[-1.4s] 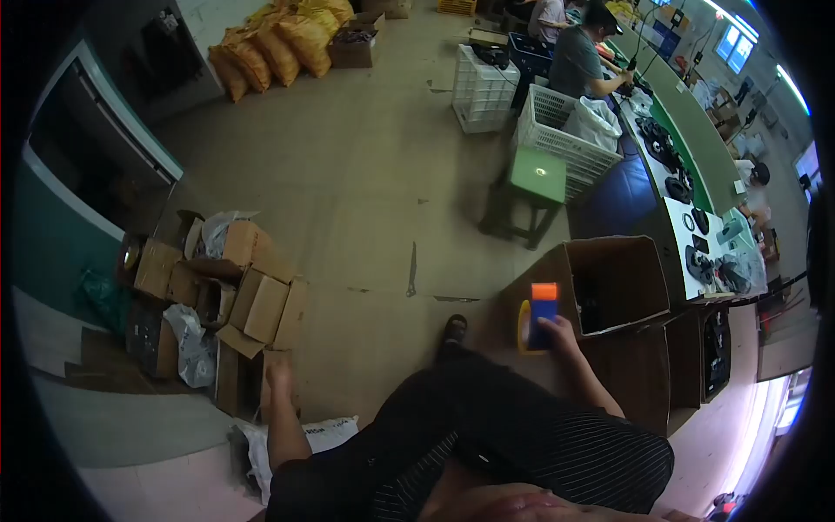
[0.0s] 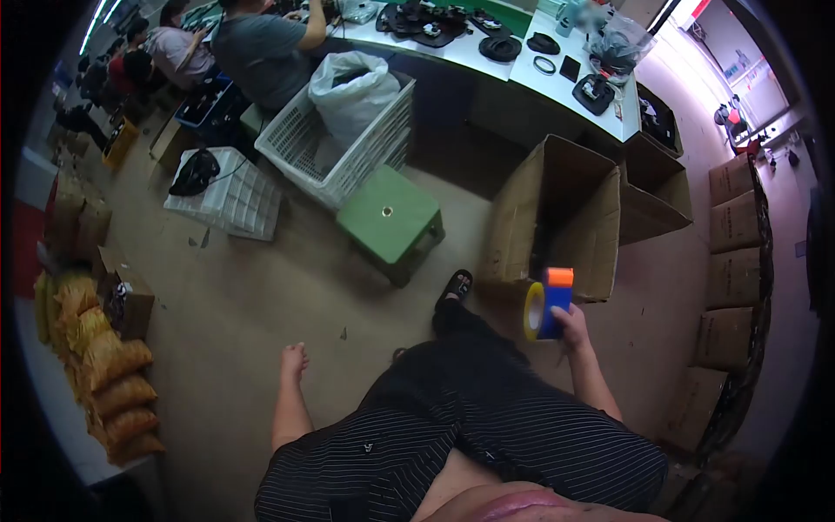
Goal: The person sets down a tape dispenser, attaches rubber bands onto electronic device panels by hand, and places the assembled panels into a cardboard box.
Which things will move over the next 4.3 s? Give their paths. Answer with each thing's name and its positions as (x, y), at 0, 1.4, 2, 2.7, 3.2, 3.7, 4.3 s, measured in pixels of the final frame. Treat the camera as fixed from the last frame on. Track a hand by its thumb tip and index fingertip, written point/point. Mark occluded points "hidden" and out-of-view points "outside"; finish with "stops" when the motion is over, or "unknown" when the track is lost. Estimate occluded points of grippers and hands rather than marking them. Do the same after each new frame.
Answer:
blue and orange tape dispenser: (549, 304) (583, 57) (565, 35) (570, 43) stops
left hand: (302, 344)/(302, 349) (394, 135)/(391, 139) (392, 124)/(393, 127) (401, 150)/(398, 153) (389, 146)/(386, 148) (359, 124)/(353, 128) (316, 71)/(311, 74)
right hand: (554, 307)/(549, 299) (577, 50)/(582, 54) (562, 32)/(571, 34) (566, 52)/(566, 47) (575, 54)/(579, 55) (576, 44)/(579, 46) (581, 49)/(583, 49)

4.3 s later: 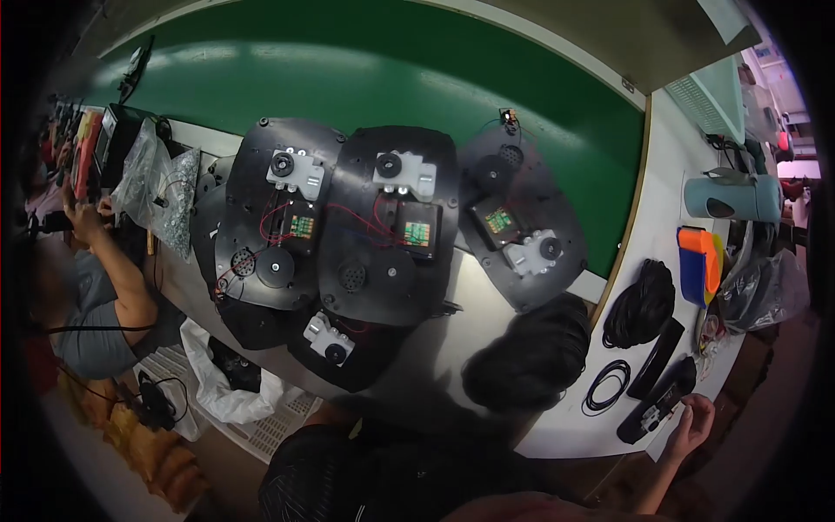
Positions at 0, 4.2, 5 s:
left hand: (194, 423)/(190, 413) (367, 453)/(368, 443) (373, 447)/(375, 429)
right hand: (690, 410)/(696, 400) (482, 476)/(486, 472) (530, 456)/(541, 442)

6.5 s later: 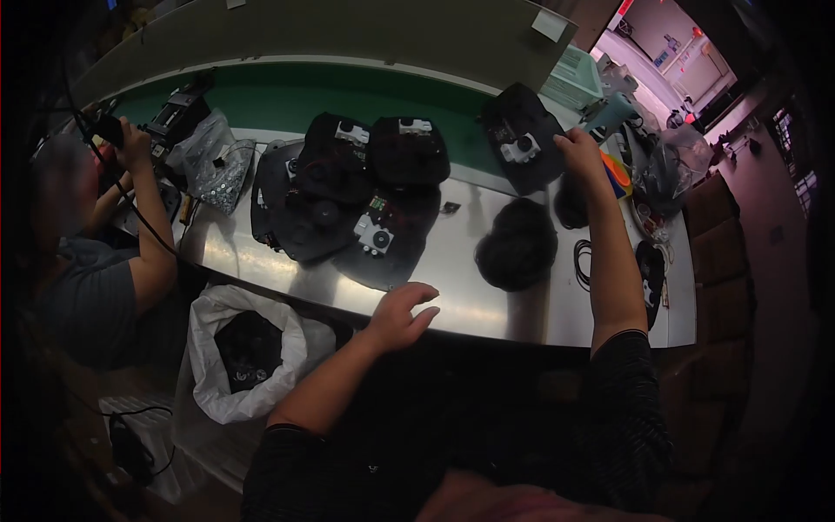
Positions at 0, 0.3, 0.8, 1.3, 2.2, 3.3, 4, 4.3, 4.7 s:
black device panel with white motor: (522, 138) (550, 151) (496, 316) (492, 361) (491, 374) (488, 364) (473, 342) (470, 335) (469, 330)
left hand: (435, 312)/(434, 297) (439, 293)/(442, 288) (407, 326)/(442, 312) (463, 388)/(481, 363) (471, 395)/(485, 373) (463, 386)/(477, 369) (449, 362)/(463, 346) stops
right hand: (556, 138)/(560, 145) (600, 181)/(591, 178) (564, 328)/(559, 329) (588, 314)/(574, 300) (554, 366)/(556, 351) (551, 318)/(547, 300) (606, 286)/(607, 288) (606, 289)/(603, 281) (607, 291)/(599, 288)

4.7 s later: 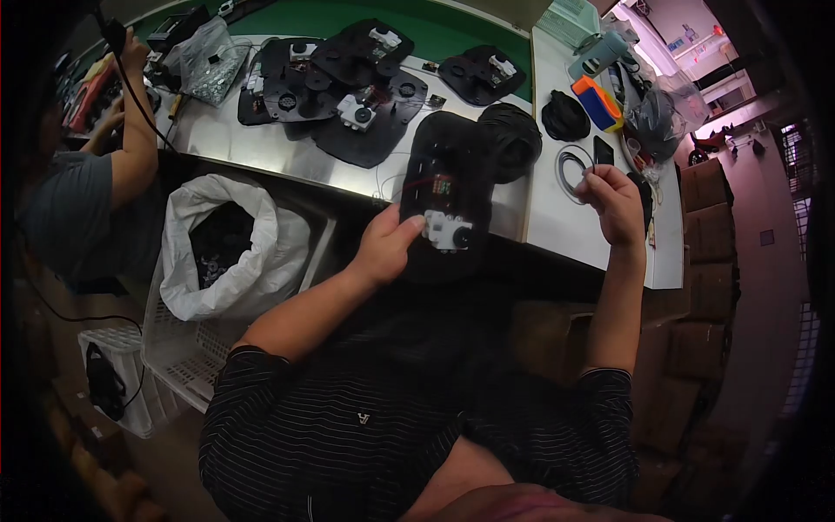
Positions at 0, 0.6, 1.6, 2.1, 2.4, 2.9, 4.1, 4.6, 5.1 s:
black device panel with white motor: (446, 198) (448, 190) (437, 183) (424, 181) (426, 183) (428, 183) (526, 238) (552, 265) (614, 300)
thin black rubber band: (574, 175) (497, 166) hidden hidden hidden hidden hidden hidden hidden
left hand: (421, 218)/(437, 208) (419, 221)/(421, 204) (410, 218)/(419, 201) (400, 207)/(414, 188) (403, 209)/(419, 191) (404, 208)/(419, 199) (448, 223)/(446, 193) (504, 245)/(508, 239) (538, 263)/(544, 245)
right hand: (592, 175)/(585, 174) (524, 167)/(517, 161) (450, 244)/(442, 235) (444, 256)/(439, 237) (447, 261)/(446, 242) (449, 258)/(453, 239) (551, 279)/(545, 265) (576, 304)/(570, 290) (623, 340)/(621, 327)

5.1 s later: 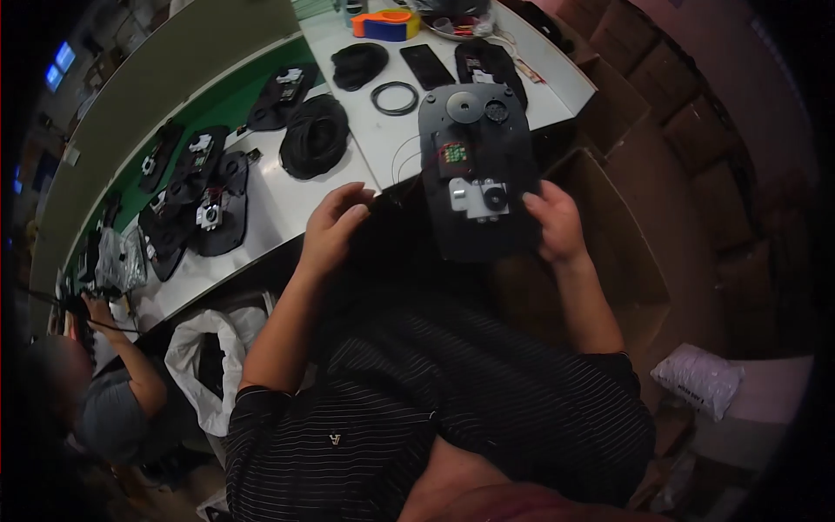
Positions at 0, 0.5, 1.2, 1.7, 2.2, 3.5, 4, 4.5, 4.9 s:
black device panel with white motor: (478, 170) (602, 206) (587, 245) (541, 260) hidden hidden hidden hidden hidden
black device panel with white motor: (280, 97) (280, 97) (280, 97) (280, 97) (280, 97) (264, 86) (271, 130) (328, 151) (298, 175)
left hand: (361, 208)/(364, 188) (381, 205)/(384, 194) (367, 217)/(369, 212) (350, 225)/(350, 224) (364, 232)/(361, 231) (250, 81)/(239, 80) (245, 118)/(247, 85) (229, 157)/(224, 144) (302, 231)/(308, 204)
right hand: (527, 196)/(515, 185) (628, 233)/(622, 224) (602, 263)/(596, 258) (559, 271)/(556, 271) (524, 250)/(521, 253) (537, 187)/(535, 184) (384, 87)/(376, 81) (380, 141)/(370, 135) (359, 170)/(359, 149)

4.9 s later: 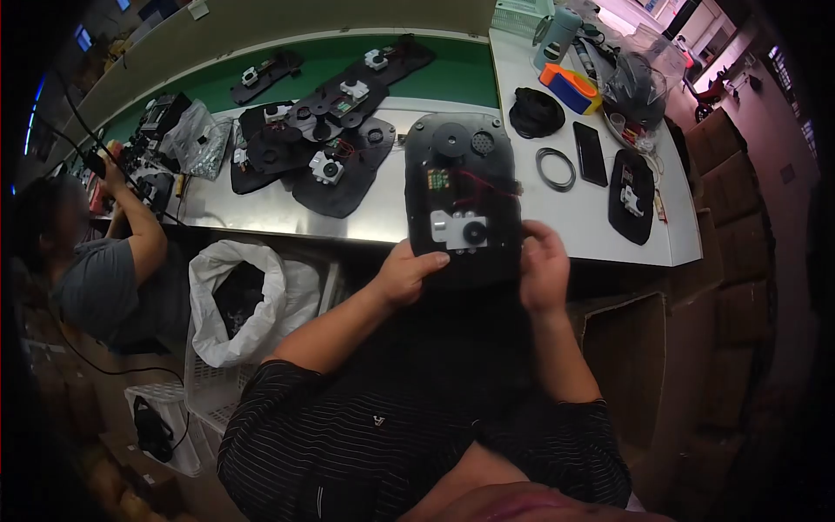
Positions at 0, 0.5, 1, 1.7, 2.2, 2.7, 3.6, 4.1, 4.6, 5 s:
black device panel with white motor: (462, 200) (452, 225) (460, 222) (434, 244) (434, 246) (438, 246) (435, 245) (433, 243) (442, 233) (440, 229)
thin black rubber band: hidden hidden hidden hidden hidden hidden (551, 171) (556, 180) (547, 176) (486, 181)
left hand: (445, 260)/(462, 237) (414, 279)/(431, 259) (418, 294)/(429, 271) (398, 275)/(414, 258) (404, 284)/(419, 265) (401, 286)/(422, 263) (400, 284)/(422, 260) (401, 278)/(421, 257) (414, 270)/(428, 255) (414, 267)/(426, 253)
right hand: (527, 238)/(532, 216) (508, 238)/(509, 231) (375, 259)/(380, 222) (560, 190)/(561, 187) (570, 177)/(573, 176) (562, 188)/(563, 187) (550, 182)/(554, 180) (565, 168)/(568, 169) (564, 169)/(561, 158) (500, 176)/(496, 172)

